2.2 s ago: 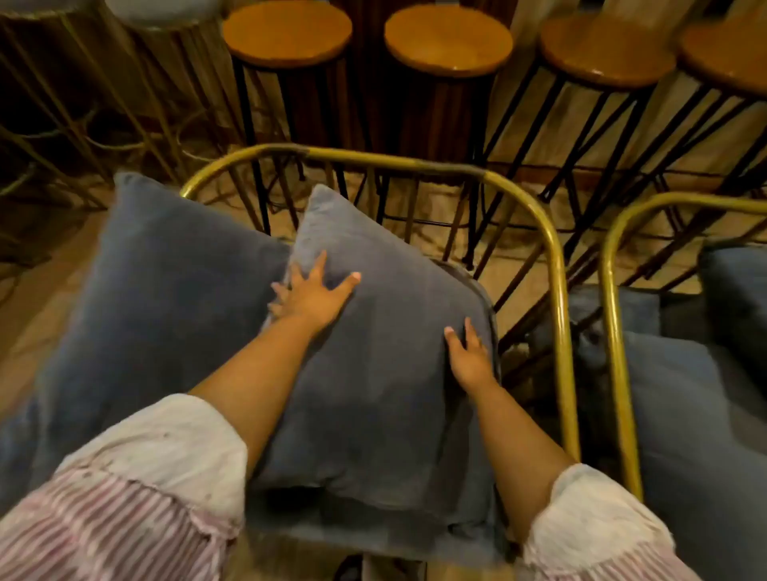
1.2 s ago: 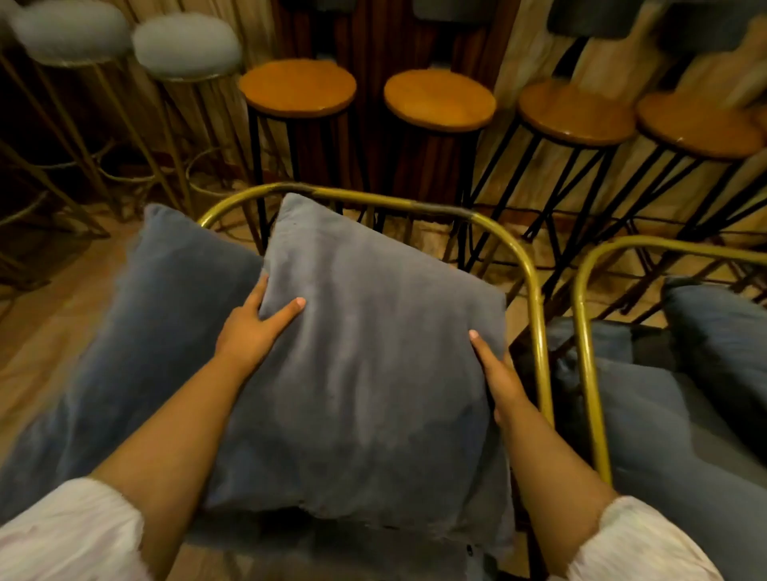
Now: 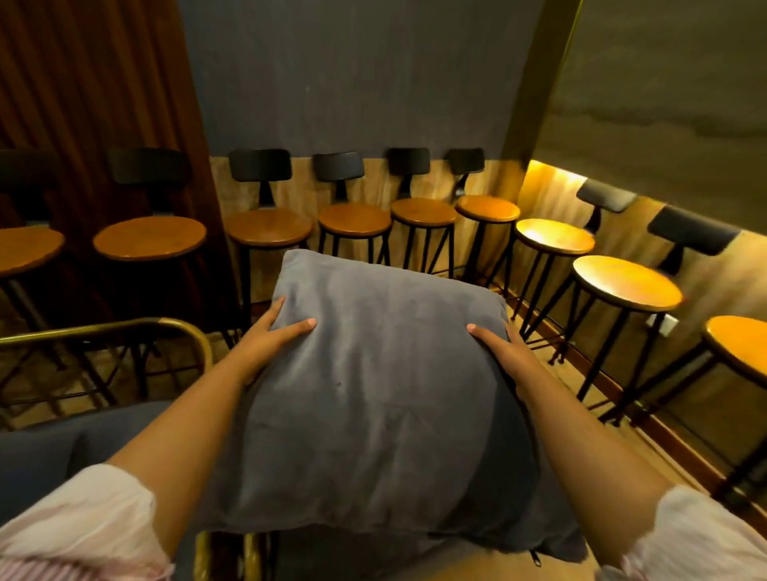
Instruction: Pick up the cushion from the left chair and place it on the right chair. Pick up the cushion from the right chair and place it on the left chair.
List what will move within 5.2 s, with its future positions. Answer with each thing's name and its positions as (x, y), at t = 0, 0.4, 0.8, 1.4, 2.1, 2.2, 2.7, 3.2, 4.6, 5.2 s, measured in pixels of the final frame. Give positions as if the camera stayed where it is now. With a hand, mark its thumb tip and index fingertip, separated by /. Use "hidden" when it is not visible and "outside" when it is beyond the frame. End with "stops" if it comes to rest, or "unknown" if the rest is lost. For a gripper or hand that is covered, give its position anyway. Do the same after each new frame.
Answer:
grey velvet cushion: (389, 395) (424, 331) (407, 344) (402, 339) (365, 339) stops
grey velvet cushion: outside outside outside outside outside outside outside outside (28, 573) outside
left hand: (318, 314)/(284, 289) (378, 274)/(350, 263) (383, 302)/(353, 291) (384, 312)/(367, 300) (45, 488)/(25, 484) outside outside outside outside outside
right hand: (468, 320)/(500, 312) (485, 276)/(508, 278) (442, 306)/(459, 304) (433, 307)/(448, 303) (143, 434)/(158, 428) (71, 461)/(90, 450) outside outside/(44, 464) (105, 488)/(164, 467) (92, 516)/(156, 494)

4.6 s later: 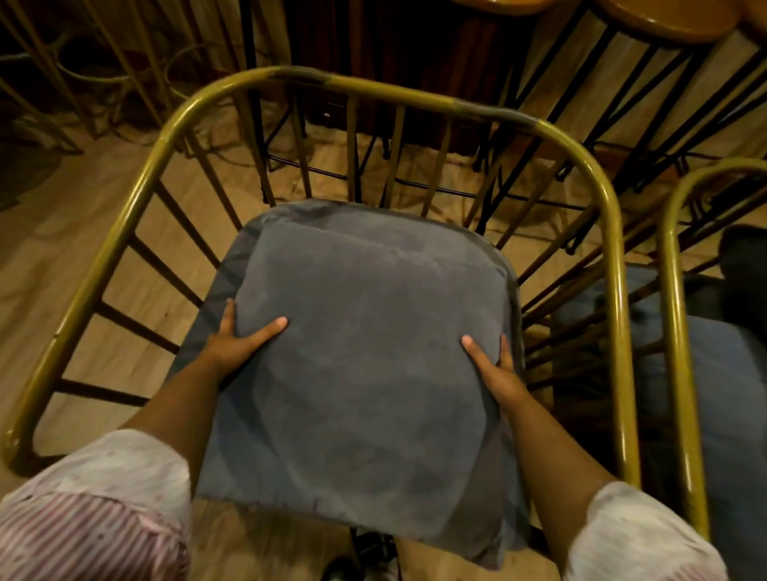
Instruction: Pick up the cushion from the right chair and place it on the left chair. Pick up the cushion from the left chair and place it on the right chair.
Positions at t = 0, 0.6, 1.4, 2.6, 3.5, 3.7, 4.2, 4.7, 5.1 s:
grey velvet cushion: outside outside outside outside outside outside outside (507, 326) (433, 160)
grey velvet cushion: (372, 377) (364, 395) (351, 391) stops
left hand: (287, 319)/(232, 298) (279, 347)/(227, 321) (639, 302)/(581, 277) outside outside outside unknown
right hand: (465, 339)/(505, 334) (454, 367)/(494, 361) outside outside outside outside unknown

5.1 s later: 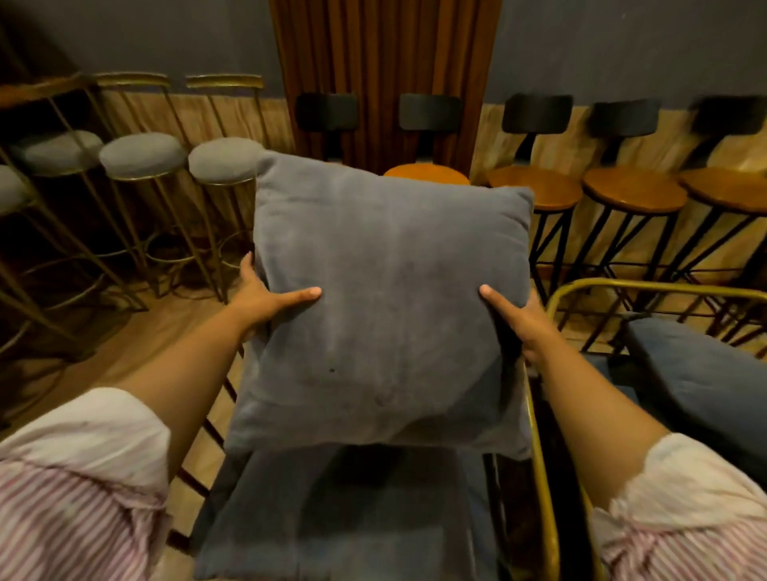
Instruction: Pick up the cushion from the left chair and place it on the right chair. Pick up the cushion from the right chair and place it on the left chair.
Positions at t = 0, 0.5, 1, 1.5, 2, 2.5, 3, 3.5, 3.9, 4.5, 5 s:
grey velvet cushion: (389, 305) (379, 246) (387, 274) (384, 296) (382, 295) stops
grey velvet cushion: (707, 389) (707, 389) (707, 389) (707, 389) (707, 389) (707, 389) (707, 389) (707, 389) (638, 439) (631, 441) (650, 407)
left hand: (319, 285)/(247, 250) (325, 234)/(274, 223) (335, 272)/(300, 252) (332, 292)/(303, 283) (354, 311)/(325, 304) (478, 387)/(464, 359) outside/(727, 398) outside/(760, 360) (726, 338)/(672, 323) (711, 347)/(650, 345) outside/(719, 326)
right hand: (477, 285)/(505, 272) (433, 254)/(470, 229) (426, 297)/(464, 277) (424, 311)/(452, 297) (429, 326)/(444, 320) (551, 387)/(571, 369) outside outside outside outside outside

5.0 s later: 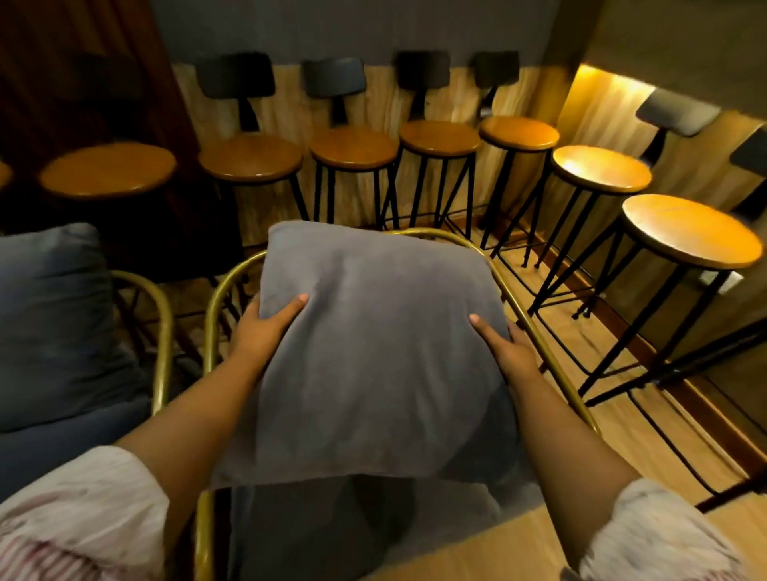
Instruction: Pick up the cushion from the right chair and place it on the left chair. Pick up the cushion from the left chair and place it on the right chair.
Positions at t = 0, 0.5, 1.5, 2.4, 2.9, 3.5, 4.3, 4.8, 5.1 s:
grey velvet cushion: (378, 353) (193, 397) (27, 509) outside stops
grey velvet cushion: (348, 521) (348, 521) (348, 521) (348, 521) (348, 521) (359, 461) (391, 441) (387, 443) (387, 454)
left hand: (305, 291)/(276, 284) outside outside (157, 458)/(162, 450) (280, 432)/(269, 415) (275, 415)/(237, 422) (336, 417)/(306, 410) (339, 432)/(302, 434) (343, 440)/(303, 444)
right hand: (474, 316)/(499, 314) (245, 342)/(307, 306) outside/(30, 435) (283, 454)/(303, 435) (404, 399)/(420, 394) (403, 395)/(424, 385) (449, 380)/(468, 363) (457, 384)/(471, 372) (456, 396)/(473, 380)

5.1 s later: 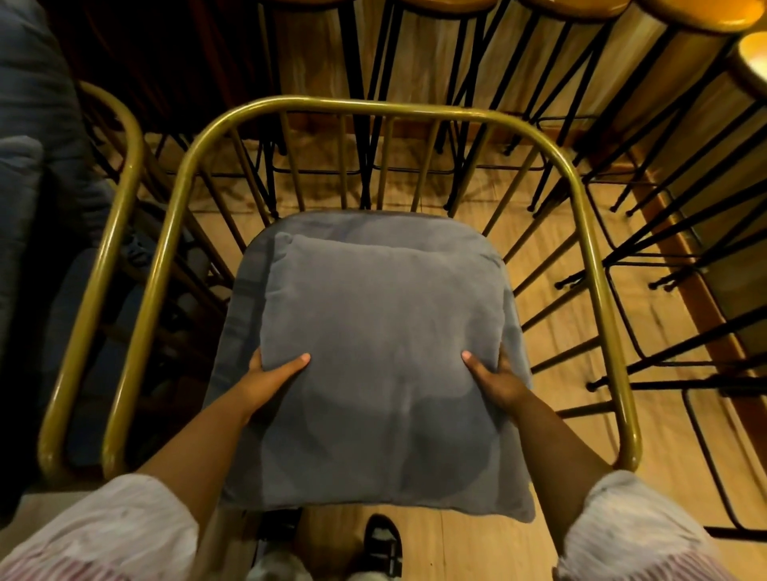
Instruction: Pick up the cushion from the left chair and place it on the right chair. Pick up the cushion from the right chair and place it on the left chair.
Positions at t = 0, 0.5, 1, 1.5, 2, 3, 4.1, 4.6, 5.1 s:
grey velvet cushion: (14, 228) (14, 228) (14, 228) (14, 228) outside outside (380, 223) (404, 64) (403, 154)
grey velvet cushion: (381, 371) (441, 279) stops
left hand: (307, 355)/(268, 344) (283, 372)/(264, 360) outside outside outside unknown
right hand: (463, 346)/(493, 331) (409, 358)/(418, 347) outside/(37, 318) outside outside/(8, 218) outside (519, 99)/(541, 133) (509, 1)/(543, 31) (481, 114)/(512, 125)

